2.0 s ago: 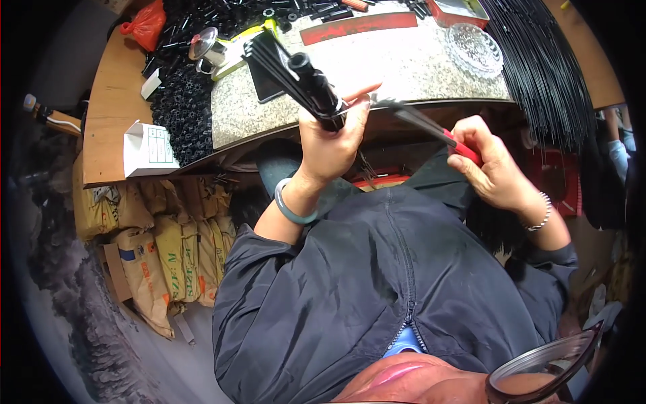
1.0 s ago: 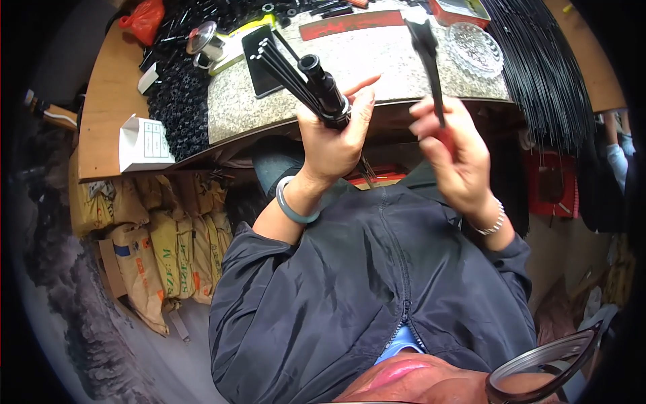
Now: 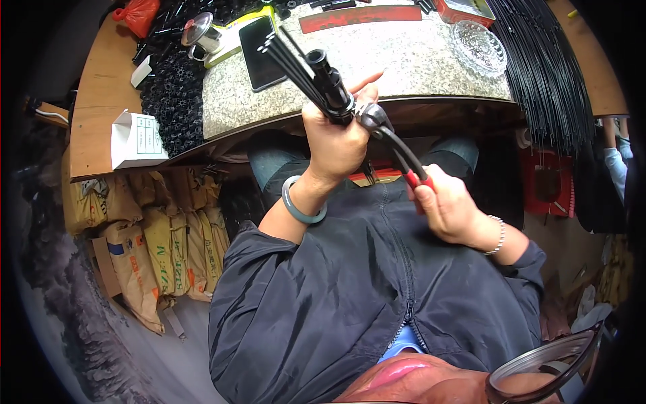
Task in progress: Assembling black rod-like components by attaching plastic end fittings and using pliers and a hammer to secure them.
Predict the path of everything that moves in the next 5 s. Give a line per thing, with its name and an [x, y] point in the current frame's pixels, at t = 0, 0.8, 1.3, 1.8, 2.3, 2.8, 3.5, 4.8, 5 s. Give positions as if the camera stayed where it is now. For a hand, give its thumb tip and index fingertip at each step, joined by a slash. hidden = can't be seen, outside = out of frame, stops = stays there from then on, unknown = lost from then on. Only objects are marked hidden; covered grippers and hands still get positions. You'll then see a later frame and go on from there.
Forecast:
black umbrella rib assembly: [338, 112] [342, 112] [322, 94] [329, 111] [330, 112] [340, 115] [353, 107] [343, 100] [379, 108]
red-handled pliers: [401, 154] [407, 69] [413, 104] [409, 164] [413, 148] [417, 166] [420, 140] [485, 71] [451, 170]
left hand: [374, 89]/[376, 73] [371, 87]/[373, 75] [352, 70]/[357, 61] [367, 82]/[369, 71] [369, 90]/[373, 77] [377, 97]/[378, 80] [384, 94]/[385, 79] [386, 91]/[389, 75] [411, 97]/[415, 81]
right hand: [417, 187]/[416, 191] [387, 127]/[395, 111] [446, 128]/[453, 116] [446, 218]/[442, 198] [439, 187]/[431, 149] [436, 217]/[417, 176] [417, 163]/[421, 172] [459, 68]/[467, 69] [412, 116]/[425, 102]

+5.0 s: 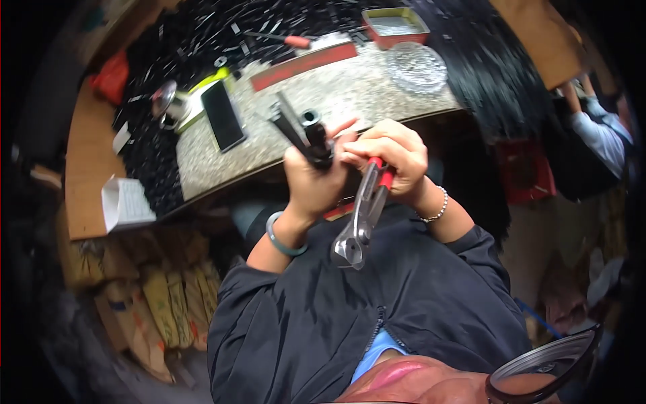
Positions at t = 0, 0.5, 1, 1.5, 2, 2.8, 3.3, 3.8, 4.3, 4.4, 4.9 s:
black umbrella rib assembly: [319, 157] [308, 166] [308, 172] [274, 161] [293, 160] [288, 151] [275, 155] [180, 215] [434, 193] [388, 189] [367, 168]
red-handled pliers: [367, 205] [353, 225] [385, 179] [381, 155] [372, 175] [363, 164] [352, 147] [363, 100] stops
left hand: [345, 139]/[348, 123] [344, 155]/[335, 128] [345, 162]/[332, 126] [302, 137]/[305, 117] [324, 140]/[328, 123] [320, 130]/[322, 110] [294, 129]/[294, 108] [183, 185]/[184, 155] [311, 172]/[306, 161] [259, 120]/[228, 107] [241, 101]/[198, 91]
right hand: [345, 158]/[353, 144] [323, 172]/[329, 157] [324, 177]/[331, 159] [383, 181]/[364, 172] [385, 198]/[382, 194] [374, 183]/[368, 182] [366, 162]/[379, 157] [359, 230]/[340, 206] [431, 181]/[420, 199] [378, 177]/[381, 190] [355, 169]/[357, 161]

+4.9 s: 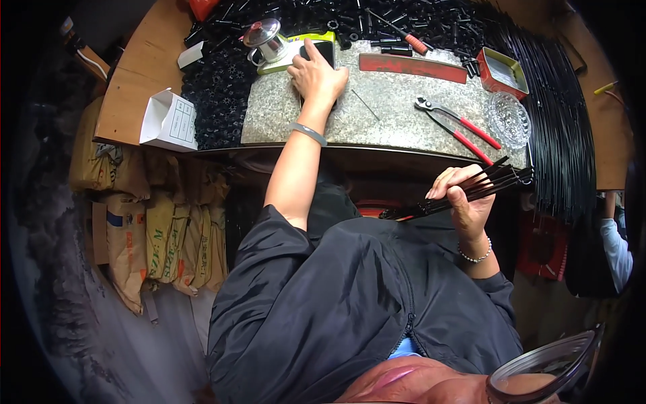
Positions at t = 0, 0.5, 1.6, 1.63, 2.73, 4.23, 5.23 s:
black umbrella rib assembly: [459, 195] [449, 173] [433, 137] [432, 137] [433, 136] [428, 195] [450, 168]
left hand: [341, 71]/[302, 41] [322, 102]/[312, 74] [320, 102]/[300, 70] [319, 102]/[299, 70] [430, 135]/[441, 127] [264, 120]/[258, 109] [240, 82]/[245, 73]
right hand: [451, 191]/[451, 183] [449, 166]/[447, 160] [435, 132]/[435, 132] [435, 132]/[435, 132] [490, 113]/[437, 85] [529, 193]/[499, 185] [444, 155]/[453, 154]

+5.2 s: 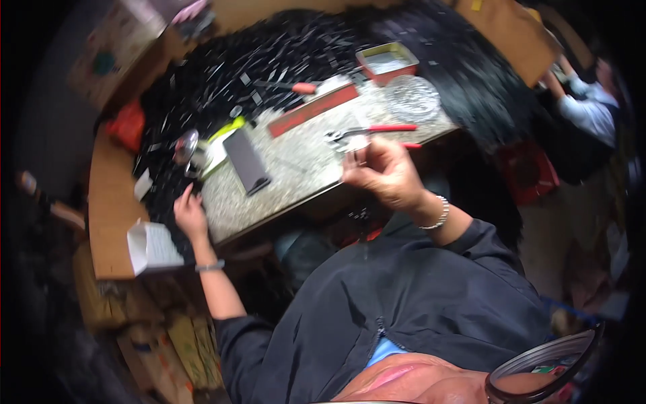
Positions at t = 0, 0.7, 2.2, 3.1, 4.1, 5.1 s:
black umbrella rib assembly: [358, 182] [355, 189] [350, 192] [354, 195] [344, 195] [345, 204]
round black plastic end fitting: hidden hidden [334, 146] [343, 156] [331, 158] [328, 172]
left hand: [189, 196]/[190, 187] [276, 120]/[281, 95] [336, 167]/[330, 133] [339, 175]/[338, 144] [335, 170]/[335, 143] [342, 185]/[342, 151]
right hand: [347, 176]/[356, 170] [346, 178]/[357, 180] [342, 185]/[341, 183] [357, 175]/[341, 168] [336, 179]/[342, 176] [346, 182]/[327, 160]

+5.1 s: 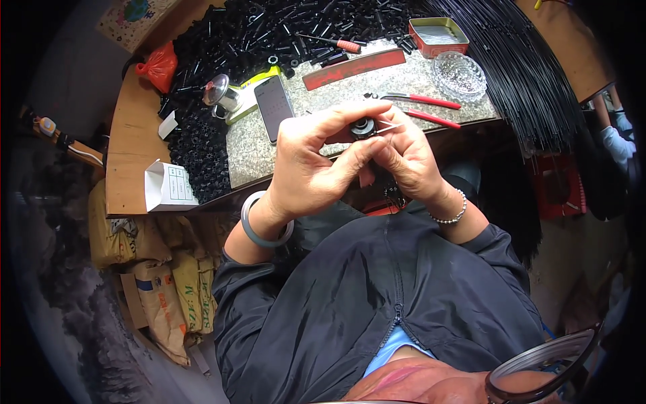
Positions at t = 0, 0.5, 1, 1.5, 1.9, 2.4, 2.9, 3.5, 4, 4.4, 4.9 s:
black umbrella rib assembly: [373, 165] [368, 166] [366, 150] [340, 156] [326, 162] [324, 156] [332, 144] [338, 159] [351, 167] [353, 168] [358, 166]
red-handled pliers: [417, 106] [417, 106] [417, 106] [417, 106] [417, 106] [410, 98] [399, 133] [401, 172] [410, 191] [408, 182] [411, 168]
round black plastic end fitting: [361, 126] [363, 116] [361, 115] [333, 140] [315, 143] [314, 136] [320, 122] [327, 141] [346, 151] [348, 152] [353, 149]
left hand: [374, 144]/[380, 107] [382, 135]/[384, 80] [374, 117]/[364, 58] [361, 117]/[374, 108] [331, 117]/[345, 103] [328, 113]/[343, 103] [335, 103]/[346, 93] [350, 117]/[364, 105] [369, 130]/[382, 118] stops
right hand: [379, 142]/[362, 116] [362, 146]/[355, 132] [363, 138]/[358, 129] [381, 146]/[379, 105] [410, 128]/[415, 127] [430, 129]/[433, 127] [430, 152]/[432, 132] [438, 215]/[447, 201] [439, 241]/[418, 213] [423, 225]/[405, 175] [426, 189]/[418, 190]

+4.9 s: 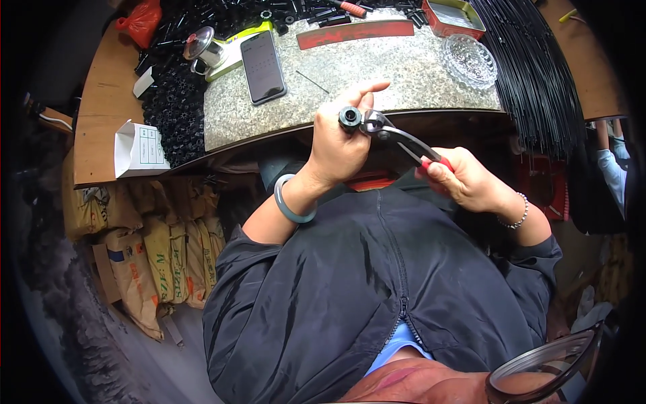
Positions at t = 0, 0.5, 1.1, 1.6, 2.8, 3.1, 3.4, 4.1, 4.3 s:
black umbrella rib assembly: [353, 137] [337, 132] [345, 134] [352, 129] [354, 140] [357, 138] [348, 134] [363, 137] [364, 137]
red-handled pliers: [411, 147] [463, 53] [450, 49] [461, 43] [417, 86] [408, 80] [411, 138] [406, 201] [399, 203]
round black plastic end fitting: [350, 117] [324, 117] [337, 119] [350, 114] [335, 129] [339, 126] [340, 120] [361, 121] [362, 121]
left hand: [371, 99]/[384, 86] [354, 91]/[364, 76] [366, 95]/[377, 83] [375, 92]/[391, 80] [370, 105]/[381, 86] [373, 101]/[379, 84] [371, 97]/[386, 77] [391, 99]/[403, 82] [392, 97]/[404, 82]
right hand: [425, 173]/[414, 172] [477, 65]/[481, 60] [469, 60]/[466, 50] [480, 55]/[477, 46] [399, 90]/[400, 96] [402, 96]/[403, 100] [393, 121]/[401, 109] [377, 136]/[381, 123] [376, 137]/[383, 123]

